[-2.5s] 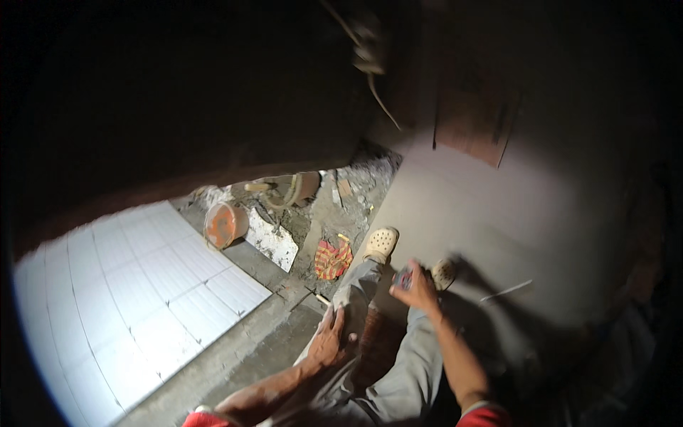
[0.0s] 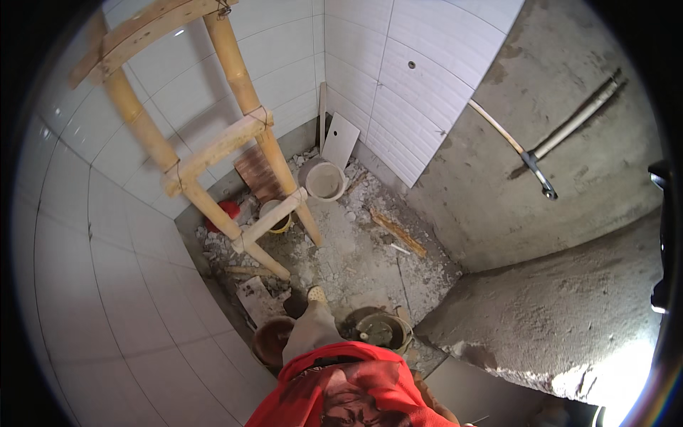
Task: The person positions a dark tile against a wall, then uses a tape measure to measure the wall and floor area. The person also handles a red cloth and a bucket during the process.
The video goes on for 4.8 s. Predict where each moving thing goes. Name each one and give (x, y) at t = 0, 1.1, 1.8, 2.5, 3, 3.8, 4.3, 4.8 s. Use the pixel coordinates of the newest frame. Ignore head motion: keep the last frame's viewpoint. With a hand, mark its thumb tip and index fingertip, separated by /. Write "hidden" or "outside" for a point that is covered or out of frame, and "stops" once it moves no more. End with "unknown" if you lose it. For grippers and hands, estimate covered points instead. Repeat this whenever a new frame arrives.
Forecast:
red and black tape measure: hidden (349, 0) hidden hidden (467, 29) (513, 95) (483, 147) (443, 183)
left hand: (293, 306)/(300, 307) outside (445, 98)/(446, 103) (478, 83)/(478, 88) (468, 13)/(466, 12) (384, 80)/(383, 82) (350, 151)/(345, 157) (337, 180)/(335, 198)
right hand: (401, 363)/(404, 365) (411, 229)/(409, 235) (441, 109)/(448, 106) (460, 64)/(476, 65) (476, 104)/(482, 105) (517, 97)/(520, 99) (479, 143)/(487, 152) (439, 182)/(447, 187)

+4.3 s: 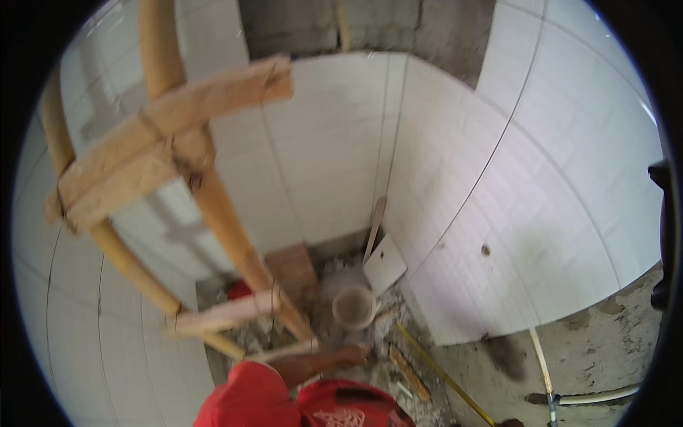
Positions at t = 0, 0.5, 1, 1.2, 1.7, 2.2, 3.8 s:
red and black tape measure: (495, 423) (441, 424) outside outside outside outside outside
left hand: (365, 360)/(360, 357) (323, 417)/(318, 422) outside outside outside outside outside
right hand: (493, 421)/(497, 426) (437, 424)/outside outside outside outside outside unknown

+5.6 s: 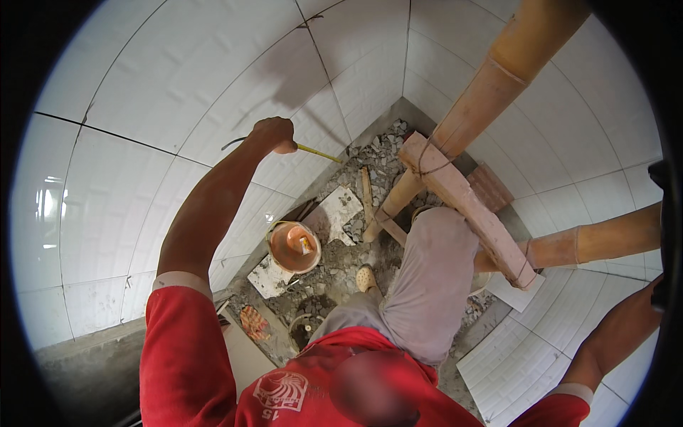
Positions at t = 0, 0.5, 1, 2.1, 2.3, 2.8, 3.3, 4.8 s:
red and black tape measure: (286, 143) (273, 168) (239, 303) hidden hidden (273, 342) (265, 350) (306, 317)
left hand: (291, 148)/(281, 143) (277, 175)/(266, 171) (242, 295)/(245, 304) (253, 395)/(269, 399) (263, 415)/(279, 424) (261, 343)/(265, 332) (254, 345)/(257, 334) (304, 310)/(309, 313)

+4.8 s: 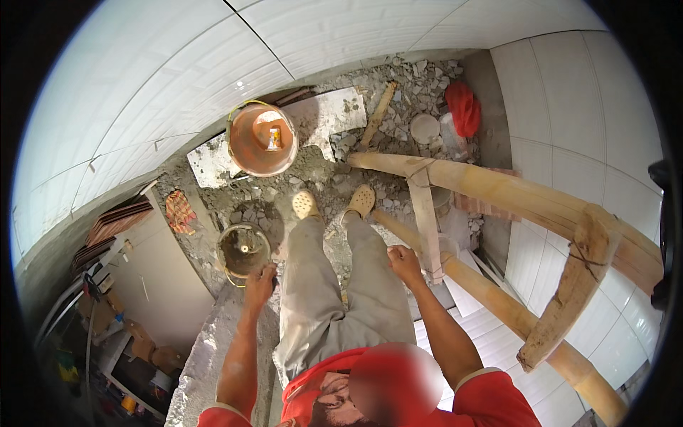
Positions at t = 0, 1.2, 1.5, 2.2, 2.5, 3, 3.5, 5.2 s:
red and black tape measure: (271, 276) hidden hidden (172, 263) (181, 270) (190, 261) (272, 208) (278, 298)
orange-stained plastic bucket: (263, 140) (263, 148) (242, 168) (179, 233) (185, 243) (189, 234) stops
left hand: (272, 267)/(275, 269) (225, 156)/(225, 152) (195, 191)/(197, 191) (149, 259)/(154, 261) (164, 260)/(167, 262) (178, 243)/(182, 246) (303, 209)/(311, 208) (284, 334)/(280, 333)
right hand: (390, 249)/(390, 250) (315, 249)/(317, 251) (305, 257)/(308, 259) (287, 259)/(294, 262) (294, 250)/(300, 253) (365, 268)/(369, 265) (435, 339)/(432, 337) (421, 313)/(418, 309)

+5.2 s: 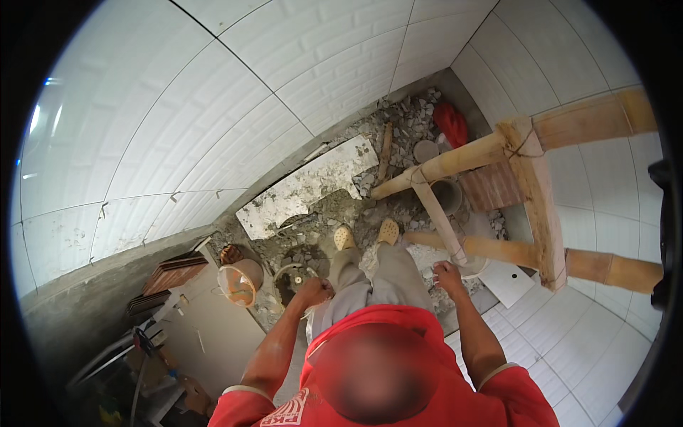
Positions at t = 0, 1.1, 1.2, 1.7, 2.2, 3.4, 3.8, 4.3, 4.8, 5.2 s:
red and black tape measure: (326, 288) hidden hidden hidden (315, 250) (333, 170) stops
red plastic bag: (450, 124) (450, 124) (450, 124) (450, 124) (450, 124) (450, 124) (450, 124) (454, 128) (455, 119) (434, 118)
left hand: (330, 294)/(327, 295) (285, 268)/(285, 270) (285, 267)/(286, 269) (305, 261)/(304, 263) (323, 224)/(323, 225) (333, 149)/(333, 144) (347, 114)/(341, 104) (340, 105)/(342, 99) (335, 109)/(329, 100) (323, 122)/(320, 111)
right hand: (434, 268)/(433, 268) (371, 255)/(376, 254) (373, 256)/(377, 255) (383, 230)/(385, 224) (374, 182)/(376, 178) (354, 145)/(352, 143) (408, 118)/(412, 118) (444, 131)/(451, 129) (443, 105)/(448, 103) (416, 114)/(422, 114)

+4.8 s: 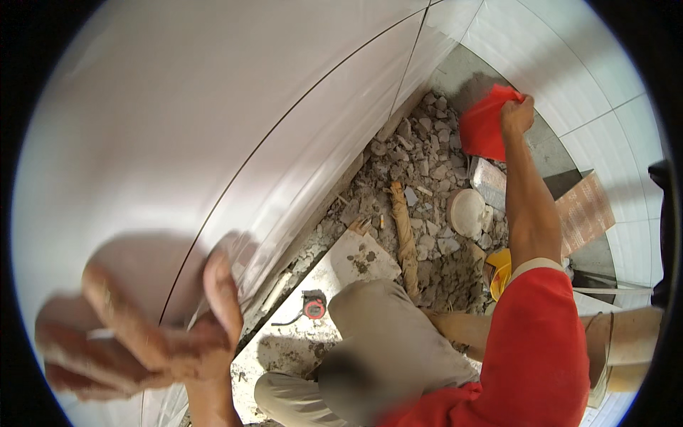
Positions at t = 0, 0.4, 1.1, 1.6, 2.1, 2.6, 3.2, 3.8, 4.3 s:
red plastic bag: (489, 124) (492, 153) outside (260, 418) (272, 417) (269, 413) (282, 403) (282, 412) (279, 404)
white cigarette: (100, 333) hidden hidden hidden hidden hidden outside stops
left hand: (201, 256)/(84, 255) (176, 377)/(96, 370) outside outside outside outside outside stops
right hand: (512, 98)/(520, 93) (569, 145)/(578, 143) outside outside outside outside (271, 426)/(263, 418) outside outside

